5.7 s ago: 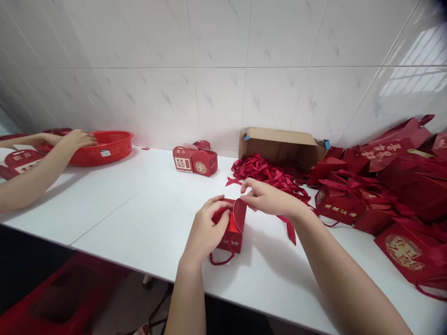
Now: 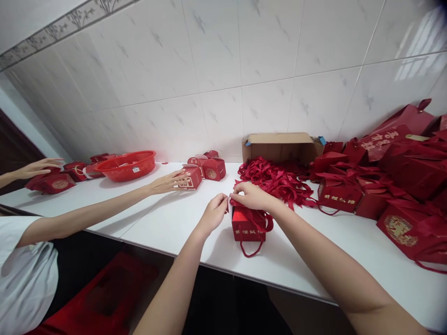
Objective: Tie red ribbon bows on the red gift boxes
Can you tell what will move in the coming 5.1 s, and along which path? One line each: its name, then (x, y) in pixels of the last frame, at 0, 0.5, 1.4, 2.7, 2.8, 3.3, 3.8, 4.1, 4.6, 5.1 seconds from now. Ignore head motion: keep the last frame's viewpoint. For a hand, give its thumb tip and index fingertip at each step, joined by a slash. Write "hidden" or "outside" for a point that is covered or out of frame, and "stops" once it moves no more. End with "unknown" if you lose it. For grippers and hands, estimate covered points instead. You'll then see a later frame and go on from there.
red gift box with cord handle: (249, 223) (249, 221) (248, 224) (248, 224) (248, 224) (248, 224) (244, 228) (242, 231) (242, 240) (242, 242)
red satin ribbon: (256, 215) (235, 203) (248, 204) (244, 203) (244, 203) (250, 203) (253, 193) (254, 194) (253, 194) (238, 176)
left hand: (230, 197)/(231, 205) (218, 195)/(219, 201) (232, 212)/(225, 225) (211, 209)/(212, 208) (207, 207)/(209, 207) (201, 169)/(203, 170) (215, 148)/(212, 147) (213, 145)/(208, 142) (217, 142)/(214, 143) (240, 166)/(228, 154)
right hand: (231, 195)/(234, 201) (261, 203)/(261, 200) (270, 198)/(271, 202) (283, 196)/(281, 200) (286, 195)/(286, 198) (294, 174)/(297, 174) (264, 144)/(264, 145) (267, 138)/(266, 142) (262, 135)/(266, 143) (242, 163)/(242, 175)

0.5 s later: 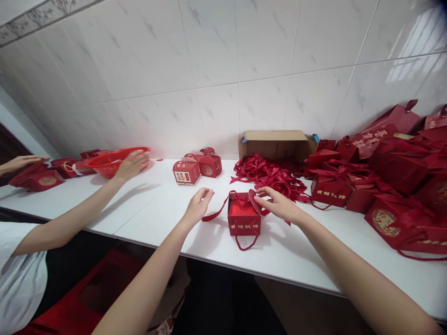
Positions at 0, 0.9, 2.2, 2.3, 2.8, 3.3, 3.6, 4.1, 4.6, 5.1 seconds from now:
red gift box with cord handle: (244, 216) (243, 218) (243, 218) (243, 218) (243, 218) (238, 221) (236, 224) (235, 232) stops
red satin ribbon: (230, 198) (242, 198) (238, 198) (238, 197) (244, 196) (247, 185) (248, 186) (246, 186) (231, 168) (225, 180)
left hand: (212, 191)/(214, 196) (226, 206)/(219, 219) (206, 204)/(207, 204) (201, 202)/(204, 202) (195, 163)/(198, 164) (209, 141)/(207, 141) (207, 138)/(202, 135) (211, 135)/(208, 136) (234, 159)/(223, 148) (226, 169)/(225, 161)
right hand: (255, 197)/(255, 195) (264, 193)/(264, 197) (277, 191)/(275, 195) (279, 190)/(279, 193) (287, 168)/(290, 169) (258, 138)/(258, 139) (261, 132)/(260, 136) (256, 128)/(260, 137) (236, 156)/(236, 168) (242, 177)/(229, 179)

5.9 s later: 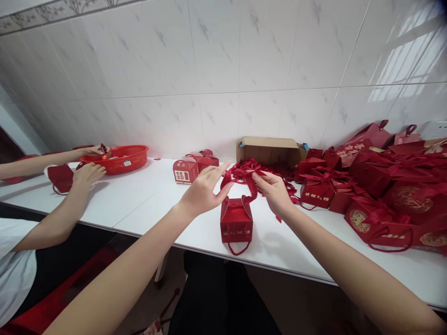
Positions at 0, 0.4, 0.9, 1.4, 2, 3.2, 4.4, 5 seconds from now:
red satin ribbon: (237, 178) (236, 206) (238, 210) (238, 210) (237, 208) (238, 207) (242, 200) (239, 205)
left hand: (230, 185)/(233, 165) (181, 203)/(183, 200) (227, 207)/(225, 200) (232, 211)/(224, 200) (233, 213)/(225, 202) (232, 211)/(220, 209) (242, 198)/(239, 196) (229, 206)/(221, 215)
right hand: (254, 174)/(248, 174) (292, 202)/(293, 210) (259, 200)/(255, 195) (244, 209)/(242, 199) (242, 206)/(244, 197) (254, 200)/(256, 192) (248, 205)/(246, 203) (240, 202)/(239, 205)

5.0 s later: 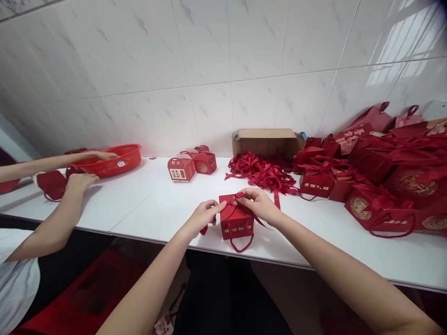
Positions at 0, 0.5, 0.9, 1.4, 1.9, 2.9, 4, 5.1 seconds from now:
left hand: (226, 203)/(218, 213) (239, 180)/(237, 179) (224, 197)/(223, 197) (229, 200)/(228, 201) (234, 204)/(229, 197) (232, 203)/(230, 201) (229, 205)/(233, 204) (231, 203)/(231, 207)
right hand: (236, 198)/(236, 202) (233, 204)/(233, 210) (232, 199)/(235, 210) (234, 200)/(240, 199) (234, 200)/(247, 202) (233, 205)/(234, 210) (237, 197)/(239, 194) (249, 206)/(232, 215)

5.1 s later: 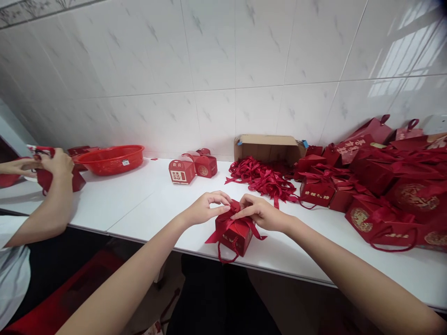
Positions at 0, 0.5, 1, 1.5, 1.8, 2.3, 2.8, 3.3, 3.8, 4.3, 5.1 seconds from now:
red gift box with cord handle: (235, 232) (237, 233) (238, 230) (237, 229) (237, 229) (237, 229) (237, 229) (243, 232) (294, 195) (354, 159) hidden
red satin ribbon: (233, 211) (233, 215) (238, 211) (237, 210) (237, 208) (235, 214) (237, 214) (245, 218) (289, 182) (351, 150) hidden
left hand: (231, 209)/(231, 212) (236, 207)/(225, 211) (241, 211)/(239, 212) (239, 213)/(237, 211) (239, 207)/(228, 211) (239, 212)/(229, 215) (240, 209)/(226, 215) (246, 215)/(230, 217) (215, 218)/(213, 221) (218, 220)/(214, 224) (218, 225)/(214, 228)
right hand: (249, 213)/(232, 221) (249, 213)/(231, 223) (243, 206)/(248, 201) (241, 204)/(250, 201) (242, 210)/(248, 199) (247, 204)/(258, 198) (250, 206)/(262, 198) (258, 225)/(257, 210) (289, 206)/(298, 180) (324, 159)/(340, 148) (284, 209)/(278, 212)

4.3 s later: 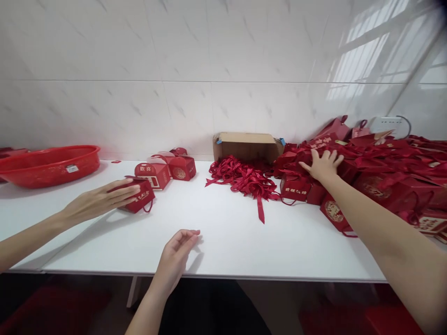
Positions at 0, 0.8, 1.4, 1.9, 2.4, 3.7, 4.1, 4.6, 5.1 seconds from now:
red gift box with cord handle: (136, 195) (136, 195) (135, 196) (188, 234) (214, 254) (215, 254) (216, 256) (214, 259) (220, 260)
red satin ribbon: (261, 207) (263, 210) (269, 224) (282, 261) (263, 262) (257, 260) (244, 256) (228, 255) (221, 248)
left hand: (198, 236)/(194, 241) (199, 242)/(195, 245) (142, 193)/(112, 185) (179, 239)/(178, 206) (213, 246)/(218, 232) (216, 221)/(218, 224) (204, 224)/(202, 210) (190, 233)/(182, 230) (193, 235)/(187, 233)
right hand: (300, 157)/(313, 147) (269, 211)/(263, 214) unknown

